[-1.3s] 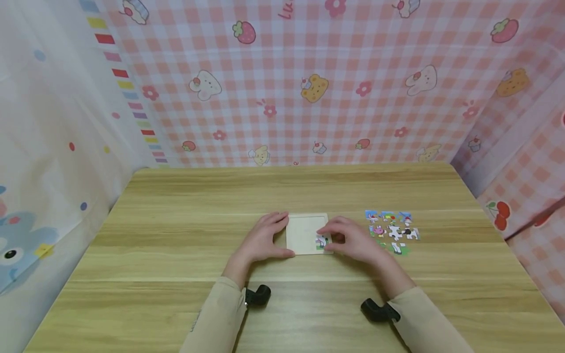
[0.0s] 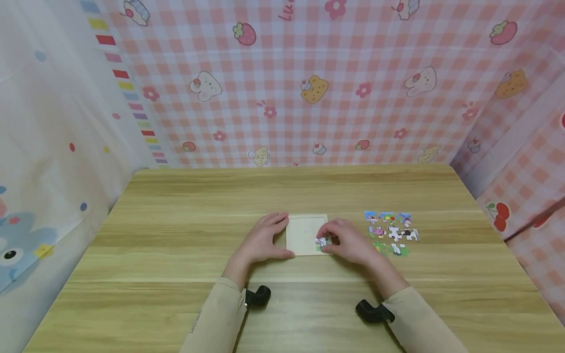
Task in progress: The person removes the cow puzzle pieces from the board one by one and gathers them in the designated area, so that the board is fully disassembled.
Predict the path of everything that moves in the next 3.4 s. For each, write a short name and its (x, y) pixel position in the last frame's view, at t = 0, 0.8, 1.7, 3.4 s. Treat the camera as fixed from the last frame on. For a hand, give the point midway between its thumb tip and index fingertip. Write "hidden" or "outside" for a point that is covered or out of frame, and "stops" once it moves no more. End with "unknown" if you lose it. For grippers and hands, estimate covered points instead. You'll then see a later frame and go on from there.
white and green cow puzzle piece: (322, 243) (322, 243) (349, 244) (420, 248)
right hand: (317, 241) (318, 237) (344, 236) (411, 237)

